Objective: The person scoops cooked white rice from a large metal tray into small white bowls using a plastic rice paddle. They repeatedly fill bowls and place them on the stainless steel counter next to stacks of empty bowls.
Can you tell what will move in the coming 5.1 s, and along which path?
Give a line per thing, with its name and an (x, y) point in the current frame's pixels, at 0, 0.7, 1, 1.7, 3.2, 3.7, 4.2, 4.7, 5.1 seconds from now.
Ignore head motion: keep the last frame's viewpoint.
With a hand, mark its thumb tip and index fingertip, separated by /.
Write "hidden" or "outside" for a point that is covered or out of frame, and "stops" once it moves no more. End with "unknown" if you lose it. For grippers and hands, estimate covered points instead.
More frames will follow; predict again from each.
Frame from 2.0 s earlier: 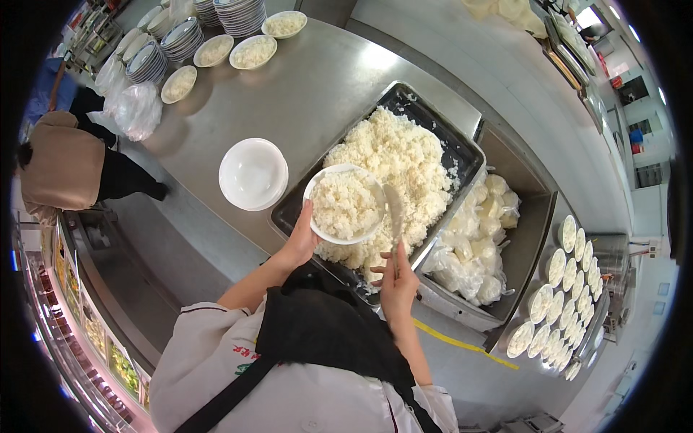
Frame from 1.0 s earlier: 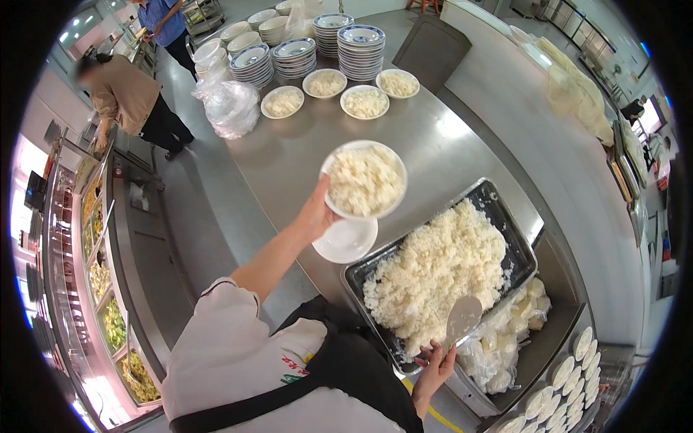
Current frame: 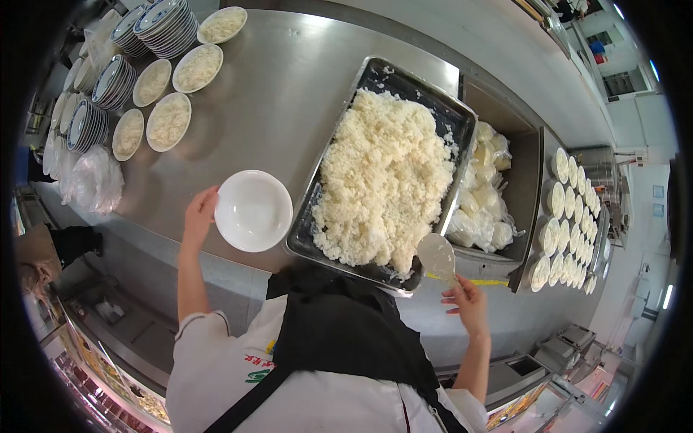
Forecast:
plastic rice paddle: (439, 260) (408, 243) (405, 227) (421, 218) (381, 210) (370, 232) (394, 235) (412, 225) (393, 209)
small white bowl: (253, 210) (271, 233) (312, 238) (358, 220) (369, 215) (362, 209) (348, 215) (334, 221) (366, 213)
left hand: (217, 198)/(215, 187) (242, 238)/(242, 228) (286, 252)/(277, 228) (321, 222)/(325, 212) (333, 216)/(331, 200) (318, 211)/(329, 200) unknown
right hand: (455, 288)/(456, 274) (415, 255)/(408, 250) (409, 238)/(402, 234) (436, 266)/(438, 244) (410, 246)/(411, 224) (407, 274)/(402, 253) (404, 247)/(397, 240) (419, 247)/(414, 230) (416, 252)/(414, 231)

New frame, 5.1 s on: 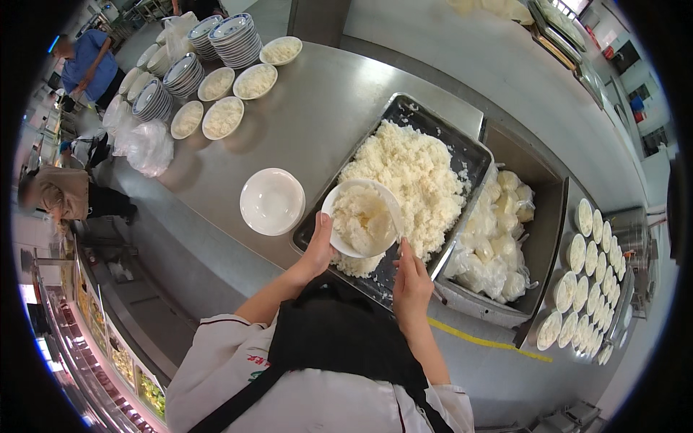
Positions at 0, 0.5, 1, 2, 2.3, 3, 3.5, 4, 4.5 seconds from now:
plastic rice paddle: (384, 216) (383, 217) (379, 209) (434, 216) (430, 239) (373, 267) (389, 253) (370, 215) (405, 283)
small white bowl: (361, 218) (352, 215) (347, 220) (226, 167) (193, 166) (192, 158) stops
small white bowl: (272, 201) (272, 201) (272, 201) (272, 201) (272, 201) (273, 201) (269, 201) (353, 218) (330, 229)
left hand: (324, 214)/(337, 208) (317, 210)/(345, 205) (309, 211)/(332, 206) (201, 182)/(220, 172) (183, 181)/(187, 179) (252, 207)/(245, 194) (254, 217)/(248, 204) (327, 218)/(325, 208) (293, 224)/(306, 217)
right hand: (403, 264)/(401, 239) (402, 272)/(395, 247) (402, 260)/(397, 234) (438, 265)/(443, 251) (429, 282)/(436, 271) (389, 285)/(384, 281) (395, 270)/(392, 260) (398, 255)/(395, 235) (419, 301)/(414, 295)

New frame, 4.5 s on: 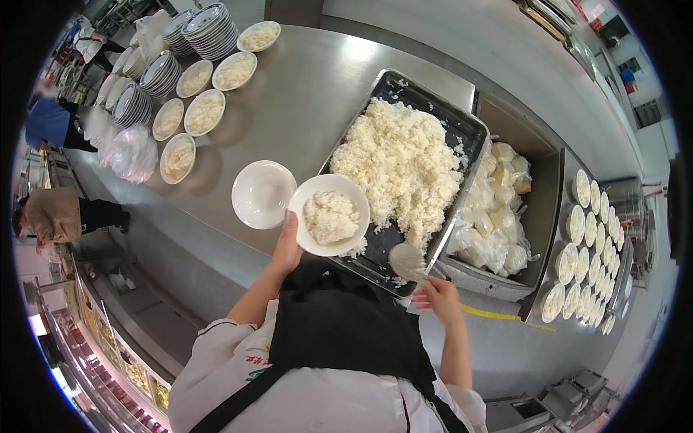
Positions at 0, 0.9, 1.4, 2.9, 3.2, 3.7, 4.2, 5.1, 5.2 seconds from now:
plastic rice paddle: (409, 264) (398, 218) (389, 205) (408, 223) (371, 204) (396, 200) (392, 199) (408, 262) (401, 267)
small white bowl: (328, 215) (320, 215) (368, 210) (335, 206) (360, 203) (357, 198) (348, 191) (304, 52) (305, 49)
left hand: (289, 214)/(302, 205) (279, 215)/(287, 206) (331, 205)/(343, 196) (293, 208)/(311, 198) (322, 201)/(336, 192) (317, 195)/(344, 190) (308, 193)/(335, 188) (285, 60)/(296, 62) (292, 62)/(300, 66)
right hand: (424, 282)/(419, 276) (400, 229)/(398, 219) (405, 249)/(404, 225) (409, 248)/(411, 231) (396, 254)/(389, 229) (413, 255)/(410, 230) (409, 249)/(404, 229) (404, 299)/(408, 292) (404, 298)/(407, 293)

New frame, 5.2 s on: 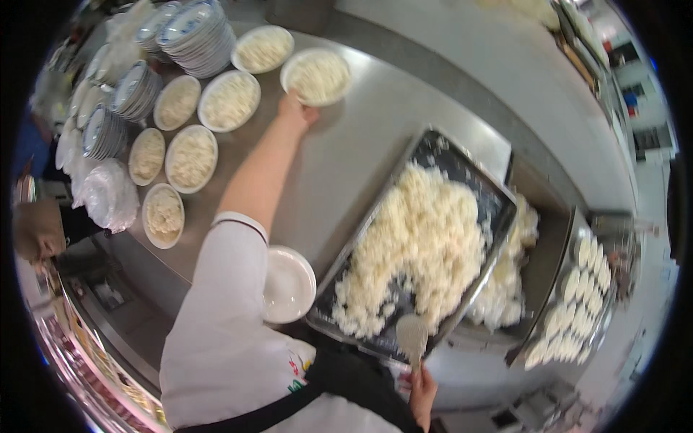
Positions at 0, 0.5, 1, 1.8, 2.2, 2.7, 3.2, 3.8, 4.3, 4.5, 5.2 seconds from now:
plastic rice paddle: (413, 340) (389, 319) (377, 297) (410, 317) (385, 332) (388, 333) (415, 257) (394, 296) (414, 302) (382, 282) (419, 298)
small white bowl: (285, 284) (285, 284) (264, 290) (381, 310) (379, 313) (351, 318) (329, 329) (316, 335) (318, 344) (323, 341) (368, 306)
left hand: (296, 89)/(306, 93) (241, 257)/(237, 241) (233, 284)/(224, 269) (347, 308)/(352, 288) (348, 312)/(352, 292) (314, 312)/(326, 298) (288, 323)/(304, 308) (275, 331)/(289, 311) (275, 338)/(293, 317) (276, 335)/(293, 314) (327, 304)/(335, 285)
right hand: (416, 371)/(417, 362) (401, 337)/(393, 333) (387, 312)/(381, 298) (427, 349)/(428, 338) (413, 363)/(404, 349) (424, 362)/(417, 347) (449, 291)/(441, 269) (417, 318)/(410, 303) (429, 311)/(423, 305) (391, 293)/(384, 281) (434, 331)/(439, 313)

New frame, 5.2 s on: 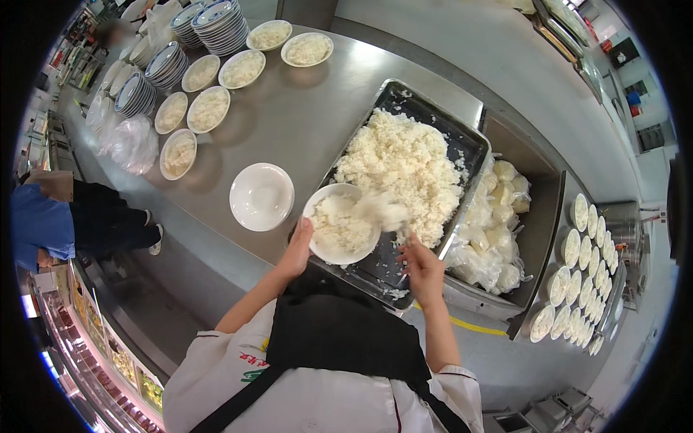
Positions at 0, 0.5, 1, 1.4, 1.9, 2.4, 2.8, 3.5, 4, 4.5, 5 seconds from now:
plastic rice paddle: (389, 214) (378, 243) (389, 244) (378, 229) (396, 219) (389, 252) (406, 220) (365, 237) (382, 209) (433, 251) (403, 252)
small white bowl: (341, 223) (364, 221) (358, 222) (364, 227) (353, 234) (344, 237) (346, 240) (347, 226) (323, 189) (280, 99) (281, 82)
left hand: (304, 219)/(316, 212) (329, 215)/(345, 209) (319, 209)/(344, 208) (324, 214)/(347, 210) (316, 219)/(337, 219) (307, 215)/(336, 220) (307, 219)/(334, 221) (309, 213)/(336, 211) (283, 177)/(313, 176) (257, 106)/(272, 107) (266, 104)/(277, 106)
right hand: (407, 253)/(411, 232) (402, 290)/(398, 266) (418, 291)/(407, 264) (402, 274)/(397, 250) (412, 258)/(409, 237) (414, 284)/(410, 268) (416, 262)/(419, 241) (402, 275)/(388, 259) (393, 248)/(394, 223) (415, 292)/(429, 278) (403, 293)/(411, 278)

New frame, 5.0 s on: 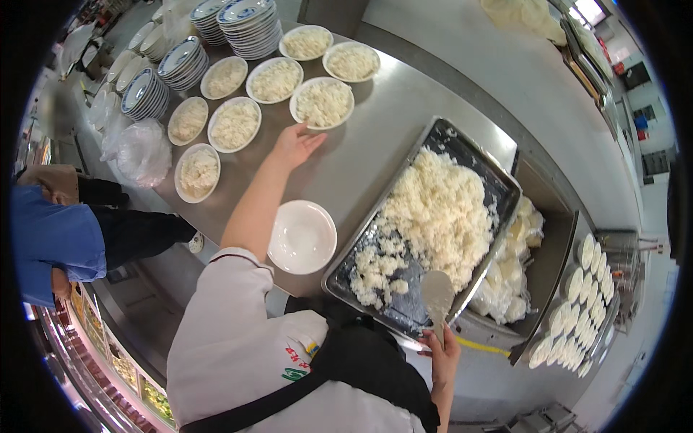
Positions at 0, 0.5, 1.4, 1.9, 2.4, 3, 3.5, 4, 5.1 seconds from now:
plastic rice paddle: (436, 297) (426, 288) (426, 323) (436, 272) (440, 272) (459, 298) (419, 255) (421, 266) (418, 278)
small white bowl: (301, 237) (300, 237) (356, 306) (361, 303) (386, 270) (386, 272) (359, 288) (364, 268) (397, 262)
left hand: (303, 125)/(313, 126) (274, 231)/(267, 221) (326, 307)/(328, 298) (332, 307)/(332, 292) (371, 267)/(358, 251) (355, 265)/(361, 255) (317, 275)/(331, 265) (328, 267)/(331, 254) (358, 254)/(375, 245)
right hand: (434, 335)/(441, 320) (428, 312)/(426, 306) (424, 343)/(422, 332) (432, 282)/(435, 269) (445, 288)/(449, 269) (461, 331)/(465, 315) (421, 268)/(415, 261) (424, 283)/(423, 268) (430, 325)/(433, 304)

